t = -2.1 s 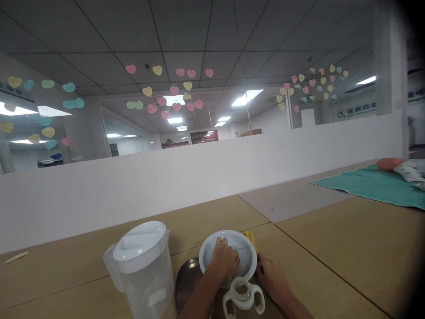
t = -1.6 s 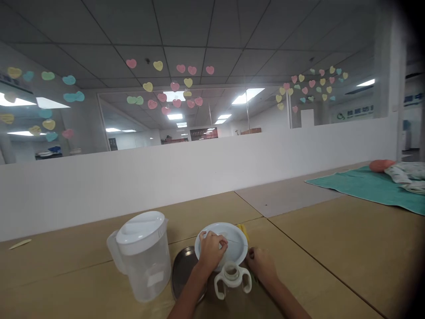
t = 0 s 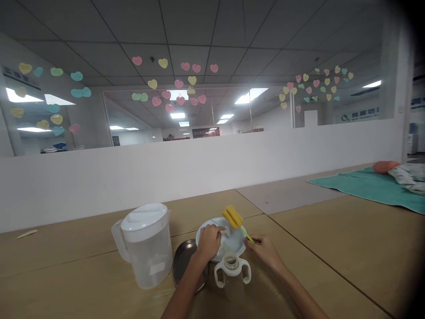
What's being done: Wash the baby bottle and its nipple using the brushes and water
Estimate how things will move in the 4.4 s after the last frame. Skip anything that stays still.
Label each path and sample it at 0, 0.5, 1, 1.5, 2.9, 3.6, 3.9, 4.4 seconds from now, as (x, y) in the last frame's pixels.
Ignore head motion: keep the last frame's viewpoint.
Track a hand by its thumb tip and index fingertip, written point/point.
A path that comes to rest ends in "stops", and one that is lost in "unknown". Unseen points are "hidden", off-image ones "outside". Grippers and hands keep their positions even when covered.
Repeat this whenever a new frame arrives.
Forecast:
bottle straw with white weight: hidden (218, 218) (218, 219) (224, 225) (188, 278) stops
clear bottle cap: hidden hidden hidden hidden hidden (211, 219) (211, 218) (213, 229)
left hand: (219, 232)/(226, 229) (212, 223)/(215, 219) (219, 223)/(221, 221) (220, 212)/(219, 213) (212, 235)/(208, 236) (214, 222)/(213, 206) (214, 224)/(212, 201) (223, 240)/(220, 205)
right hand: (245, 239)/(244, 246) (252, 239)/(248, 236) (251, 234)/(247, 233) (251, 241)/(246, 232) (252, 242)/(248, 236) (252, 243)/(246, 236) (253, 242)/(246, 232) (257, 244)/(243, 233)

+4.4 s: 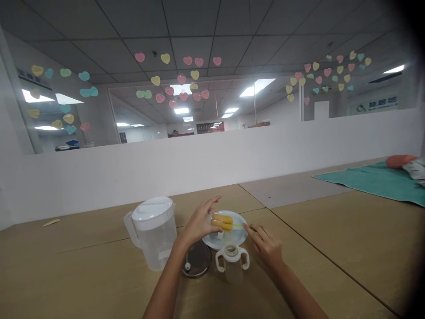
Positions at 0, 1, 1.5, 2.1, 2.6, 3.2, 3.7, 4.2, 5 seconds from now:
yellow sponge brush with green handle: (236, 226) (247, 216) (245, 217) (244, 217) (245, 221) stops
clear bottle cap: (212, 220) (192, 242) (197, 244) stops
white bottle collar ring: (220, 235) (220, 235) (220, 235) (220, 233) (224, 214) (200, 217) (193, 246) (217, 234) (220, 235)
left hand: (223, 230)/(221, 198) (191, 251)/(201, 230) unknown
right hand: (255, 234)/(243, 225) (258, 228)/(255, 220) (257, 229)/(253, 221) (257, 230)/(253, 221) (257, 233)/(251, 222) (259, 235)/(251, 225) stops

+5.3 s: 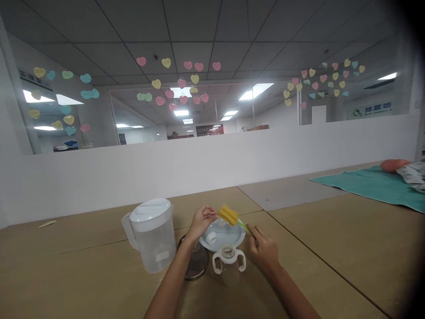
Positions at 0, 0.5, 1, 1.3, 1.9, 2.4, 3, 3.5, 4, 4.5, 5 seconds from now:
white bottle collar ring: (211, 238) (211, 238) (211, 238) (216, 234) (219, 220) (219, 211) (195, 242) (191, 256) (194, 261) stops
clear silicone nipple: (218, 218) (199, 224) (197, 236) (196, 244) (193, 261) stops
left hand: (219, 216)/(214, 212) (200, 224)/(200, 223) (196, 253)/(199, 246) (214, 232)/(217, 228) (218, 219)/(218, 214) (215, 211)/(215, 205) (191, 240)/(197, 237) (190, 255)/(193, 256) (189, 254)/(193, 253) (192, 251)/(197, 251) (200, 245)/(206, 241)

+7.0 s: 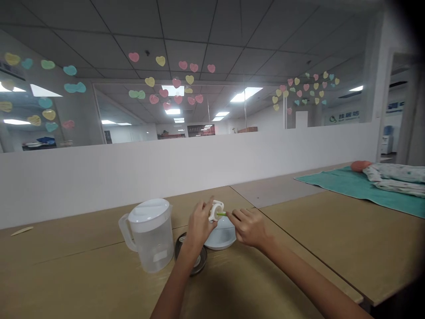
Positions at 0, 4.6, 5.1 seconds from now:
yellow sponge brush with green handle: (223, 214) (253, 248) (253, 248)
clear baby bottle with white handles: (211, 212) (231, 263) (231, 263)

